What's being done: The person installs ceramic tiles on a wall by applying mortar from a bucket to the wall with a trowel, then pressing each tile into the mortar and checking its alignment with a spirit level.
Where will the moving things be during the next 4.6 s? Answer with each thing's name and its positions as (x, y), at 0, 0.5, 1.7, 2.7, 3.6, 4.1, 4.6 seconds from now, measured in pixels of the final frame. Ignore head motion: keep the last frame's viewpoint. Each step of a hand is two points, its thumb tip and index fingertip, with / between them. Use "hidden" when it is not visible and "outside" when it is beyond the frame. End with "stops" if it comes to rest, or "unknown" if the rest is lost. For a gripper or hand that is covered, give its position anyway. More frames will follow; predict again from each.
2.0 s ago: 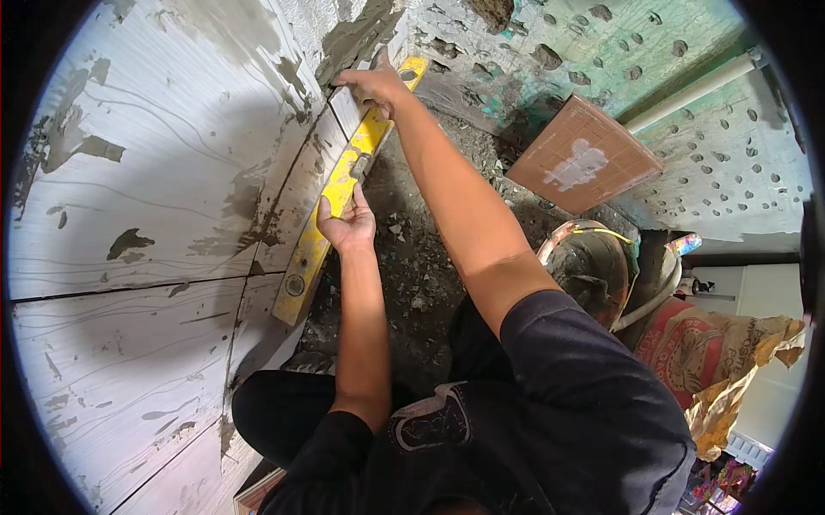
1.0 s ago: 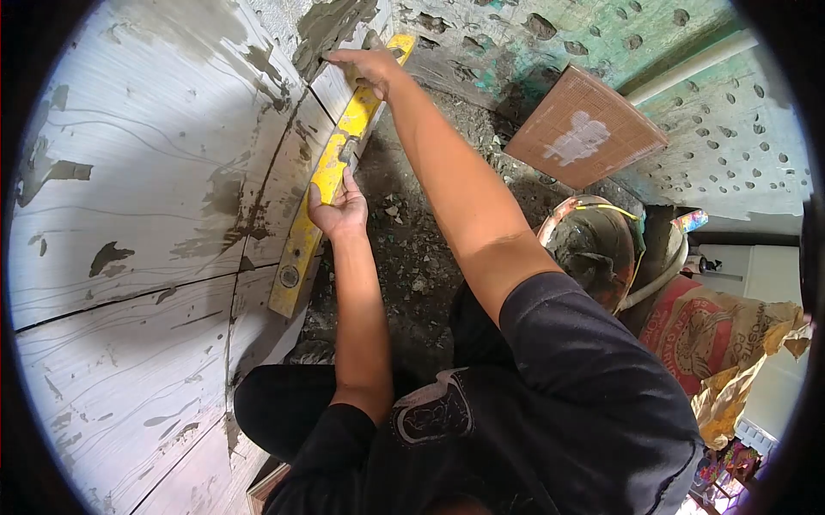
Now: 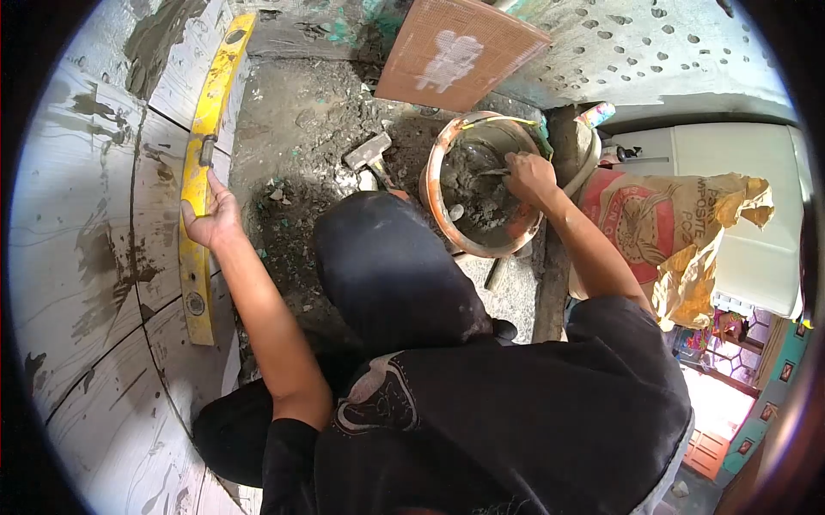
mortar trowel: (496, 184) (495, 204) (480, 197) (149, 30) hidden (106, 31) (124, 32)
right hand: (511, 178)/(512, 162) (508, 216)/(514, 196) (521, 204)/(505, 184) outside unknown

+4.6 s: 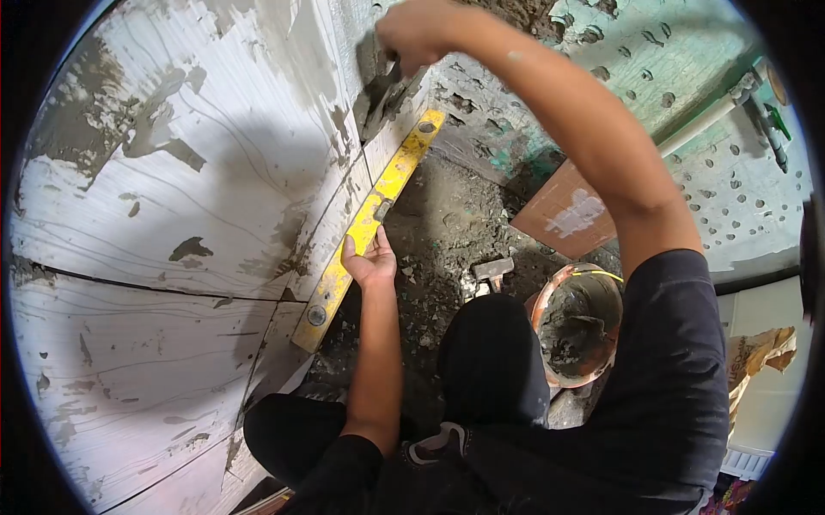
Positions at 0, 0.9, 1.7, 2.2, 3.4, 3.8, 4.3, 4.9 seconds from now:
mortar trowel: (383, 85) (393, 84) (455, 118) (416, 88) (426, 113) (409, 123) (423, 117) (595, 290)
right hand: (420, 63)/(406, 57) (424, 75)/(422, 61) (492, 132)/(496, 115) (470, 107)/(472, 94) (462, 141)/(468, 126) (437, 141)/(449, 137) (460, 131)/(466, 126) (600, 331)/(600, 313)

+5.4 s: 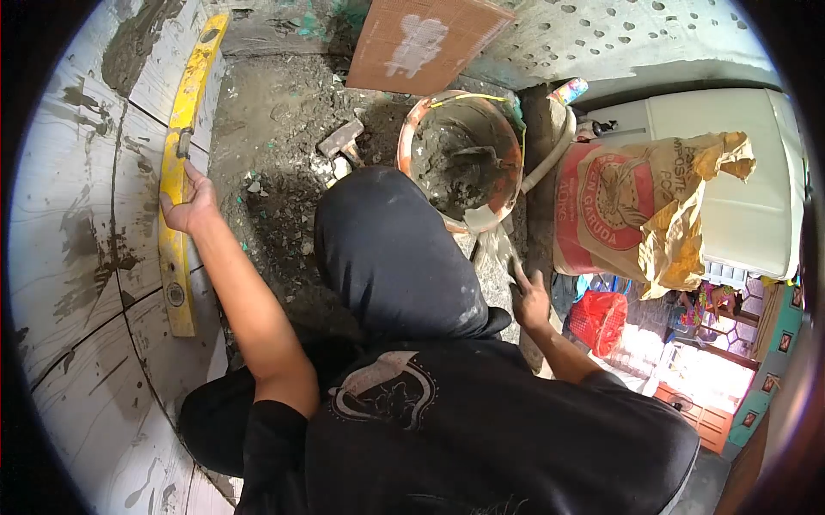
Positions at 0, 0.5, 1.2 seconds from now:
yellow spirit level: (174, 167) (174, 167) (213, 161)
mortar trowel: (505, 254) (508, 253) (613, 231)
left hand: (159, 194)/(165, 169) (159, 197)/(160, 174) (193, 214)/(201, 187)
right hand: (515, 288)/(517, 263) (517, 269)/(509, 282) (610, 277)/(609, 268)

